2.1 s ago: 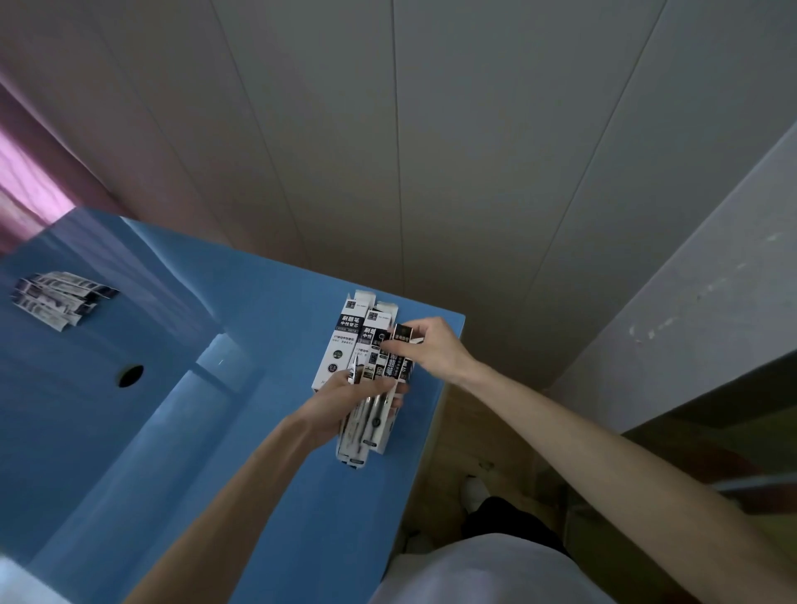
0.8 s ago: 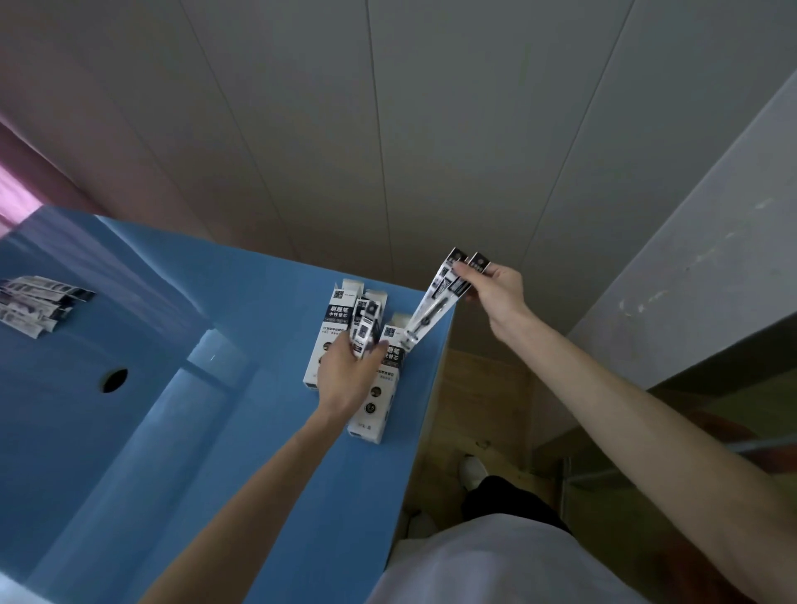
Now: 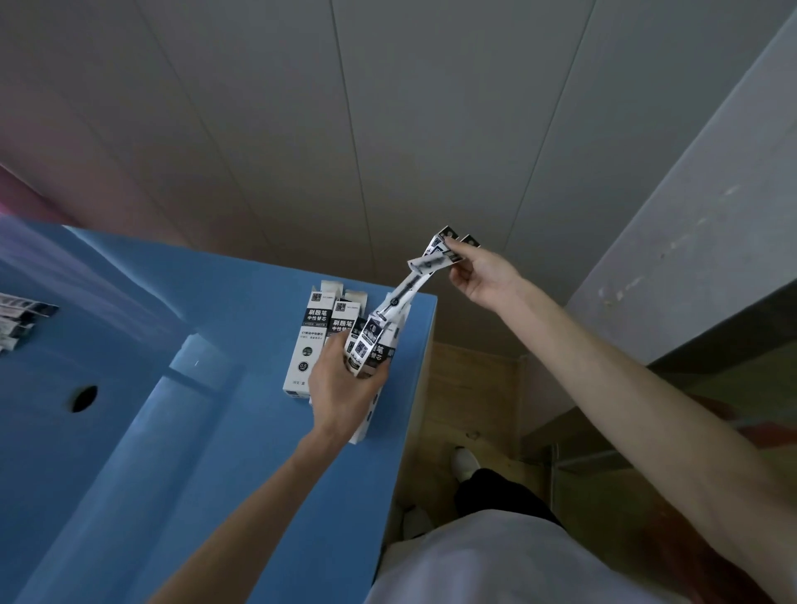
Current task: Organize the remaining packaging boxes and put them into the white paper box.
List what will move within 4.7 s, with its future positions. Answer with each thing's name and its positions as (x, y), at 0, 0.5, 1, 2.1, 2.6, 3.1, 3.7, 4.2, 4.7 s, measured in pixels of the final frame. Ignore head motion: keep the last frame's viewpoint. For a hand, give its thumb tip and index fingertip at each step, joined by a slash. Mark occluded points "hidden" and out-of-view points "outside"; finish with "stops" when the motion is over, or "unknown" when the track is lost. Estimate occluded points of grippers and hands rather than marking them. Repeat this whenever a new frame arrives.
white paper box: (380, 367) (379, 356) (370, 357) (368, 351) (361, 353) (331, 365) stops
bunch of pen refill packets: (367, 345) (366, 353) (362, 352) (366, 338) (360, 326) (329, 361) (343, 362) (347, 362) (331, 354)
few pen refill packets: (421, 271) (428, 267) (417, 254) (393, 277) (381, 297) hidden hidden hidden hidden
left hand: (388, 363)/(365, 344) (386, 369)/(362, 341) (382, 367)/(359, 339) (386, 354)/(363, 332) (385, 342)/(366, 327) (333, 324)/(349, 332) (345, 333)/(362, 330) (348, 335)/(362, 335) (321, 326)/(343, 328)
right hand: (441, 246)/(449, 252) (441, 233)/(444, 238) (429, 207)/(429, 213) (388, 253)/(389, 247) (381, 306)/(382, 282) (380, 312)/(382, 293) (344, 302)/(348, 294) (360, 291)/(376, 283) (386, 276)/(393, 275)

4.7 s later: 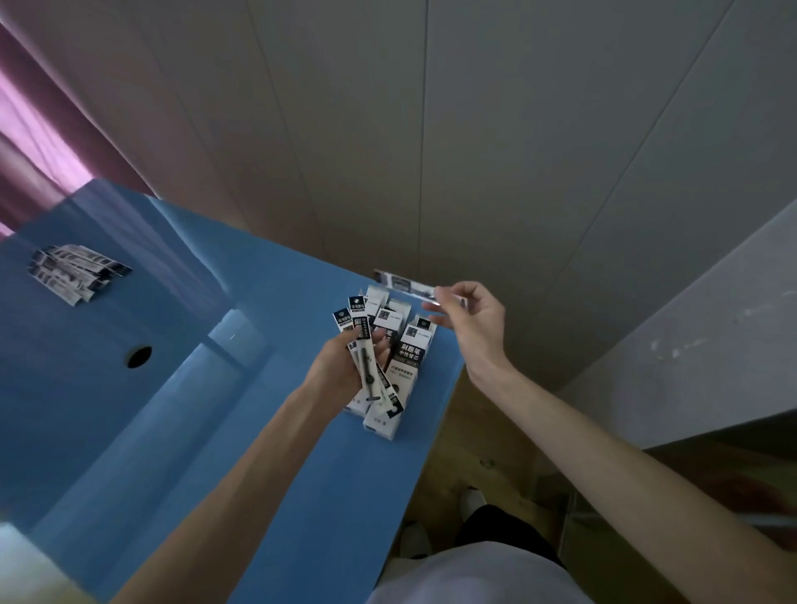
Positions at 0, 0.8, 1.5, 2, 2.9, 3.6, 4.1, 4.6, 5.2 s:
white paper box: (400, 377) (400, 377) (400, 377) (400, 377) (400, 377) (400, 377) (403, 371) (432, 361) (422, 392)
bunch of pen refill packets: (369, 360) (391, 368) (398, 370) (425, 339) (406, 321) (408, 327) (465, 280) (493, 262) (482, 254)
left hand: (364, 331)/(384, 337) (393, 350)/(406, 343) (398, 348)/(408, 351) (394, 335)/(402, 345) (344, 332)/(357, 322) (352, 329)/(372, 314) (412, 360)/(395, 332) (427, 364)/(404, 310) (425, 369)/(395, 310)
right hand: (437, 294)/(444, 295) (395, 320)/(400, 317) (407, 325)/(406, 330) (443, 303)/(440, 307) (440, 298)/(443, 305) (430, 303)/(432, 308) (486, 249)/(485, 254) (510, 232)/(511, 239) (495, 219)/(497, 224)

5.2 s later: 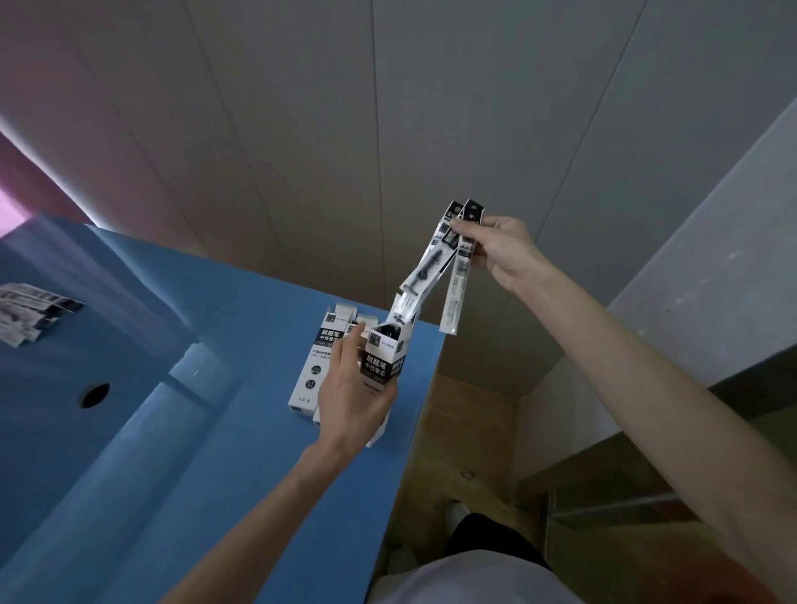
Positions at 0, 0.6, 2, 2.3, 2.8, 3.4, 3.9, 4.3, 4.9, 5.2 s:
white paper box: (384, 365) (386, 371) (383, 375) (385, 366) (376, 358) (380, 367) (384, 365) (376, 354) (371, 339) (372, 335)
bunch of pen refill packets: (441, 264) (442, 261) (410, 299) (408, 322) (419, 344) (422, 309) (420, 306) (395, 305) hidden hidden
left hand: (396, 378)/(363, 323) (397, 386)/(385, 332) (404, 385)/(370, 325) (406, 380)/(371, 320) (395, 372)/(363, 321) (399, 386)/(375, 330) (401, 386)/(377, 331) (396, 369)/(361, 319) (386, 364)/(348, 318) (387, 361)/(349, 313)
right hand: (450, 231)/(452, 235) (451, 222)/(449, 223) (406, 263)/(408, 271) (394, 303)/(400, 311) (392, 301)/(398, 321) (432, 250)/(416, 289) (430, 249)/(417, 284) (379, 318)/(384, 279) (381, 340)/(395, 284) (384, 341)/(394, 289)

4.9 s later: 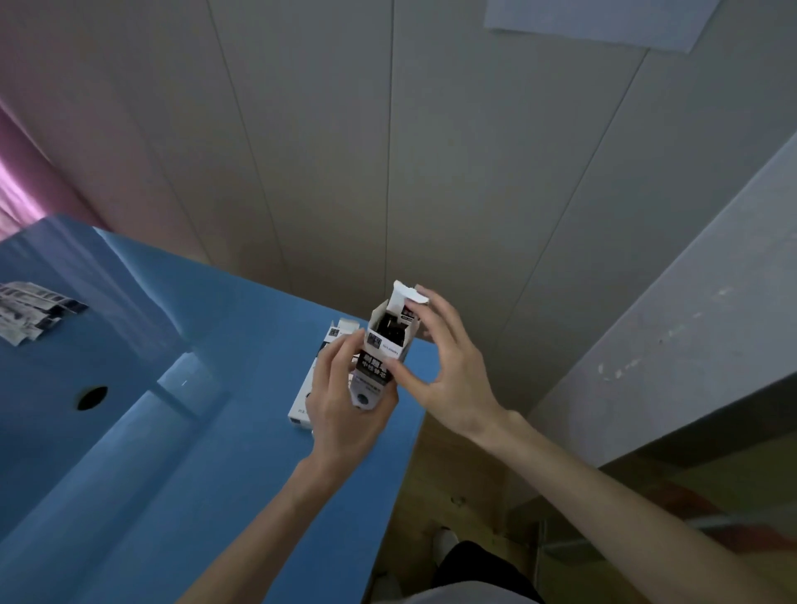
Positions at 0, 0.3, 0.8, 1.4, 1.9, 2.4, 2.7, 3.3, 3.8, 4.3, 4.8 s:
white paper box: (381, 352) (381, 348) (379, 400) (375, 398) stops
left hand: (390, 379)/(357, 332) (390, 376)/(357, 327) (397, 399)/(363, 346) (375, 448)/(358, 384) (374, 450)/(353, 382) (299, 439)/(279, 392) (175, 451)/(156, 406) (18, 428)/(21, 377) outside outside outside
right hand: (388, 355)/(404, 301) (390, 356)/(403, 306) (394, 356)/(398, 331) (379, 379)/(394, 343) (377, 382)/(397, 346) (352, 394)/(371, 359) (274, 434)/(305, 395) (148, 428)/(192, 390) (62, 354)/(105, 320) outside/(26, 315) outside/(19, 324)

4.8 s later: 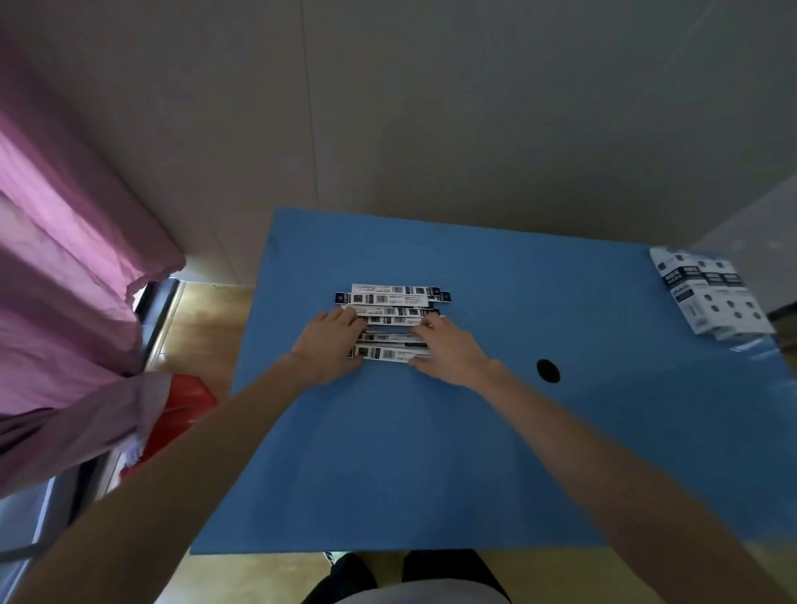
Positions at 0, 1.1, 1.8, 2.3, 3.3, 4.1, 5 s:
second bunch of pen refill packets: (390, 346) (431, 392) (683, 449) outside outside outside (754, 247)
few barcoded refill packets: hidden hidden hidden hidden outside outside (766, 254)
left hand: (362, 356)/(357, 330) (406, 397)/(397, 391) (706, 465)/(683, 474) outside outside outside (761, 240)/(763, 248)
right hand: (410, 360)/(415, 333) (448, 399)/(455, 398) (741, 444)/(750, 400) outside outside outside (780, 273)/(768, 272)

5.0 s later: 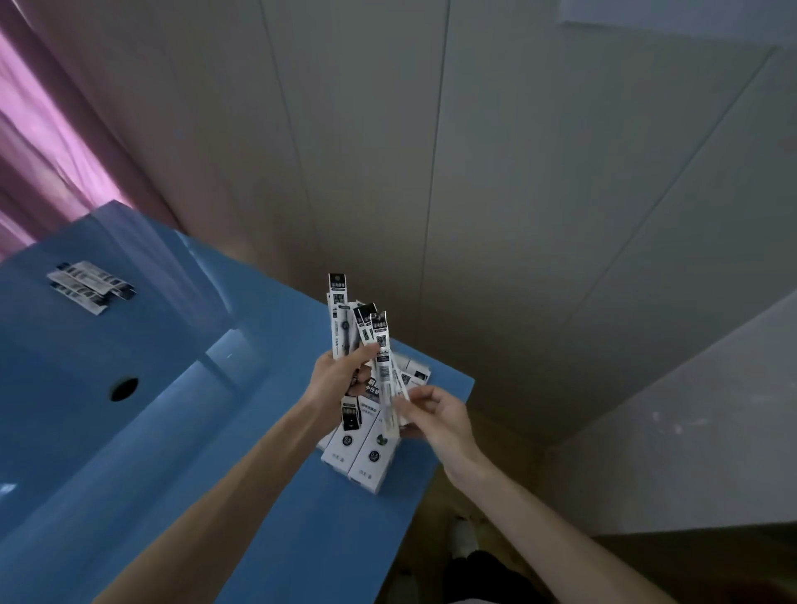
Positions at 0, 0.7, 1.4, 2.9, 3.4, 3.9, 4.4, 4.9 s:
white paper box: (384, 442) (384, 442) (386, 437) (405, 397) (395, 410) (402, 412) stops
second bunch of pen refill packets: (347, 349) (358, 327) (398, 364) (366, 394) (355, 403) (364, 406) (365, 406) (373, 404)
few barcoded refill packets: (386, 371) (382, 354) (469, 329) (437, 323) (422, 341) (424, 349) (425, 350) (416, 380)
left hand: (380, 349)/(369, 358) (387, 343)/(376, 347) (412, 392)/(386, 390) (409, 427)/(371, 402) (401, 437)/(364, 416) (404, 441)/(368, 426) (406, 441)/(369, 416) (410, 437)/(375, 407)
right hand: (394, 405)/(403, 402) (383, 320)/(384, 331) (493, 314)/(491, 320) (449, 275)/(446, 279) (429, 298)/(432, 297) (421, 317)/(420, 310) (427, 321)/(442, 348) (413, 378)/(415, 335)

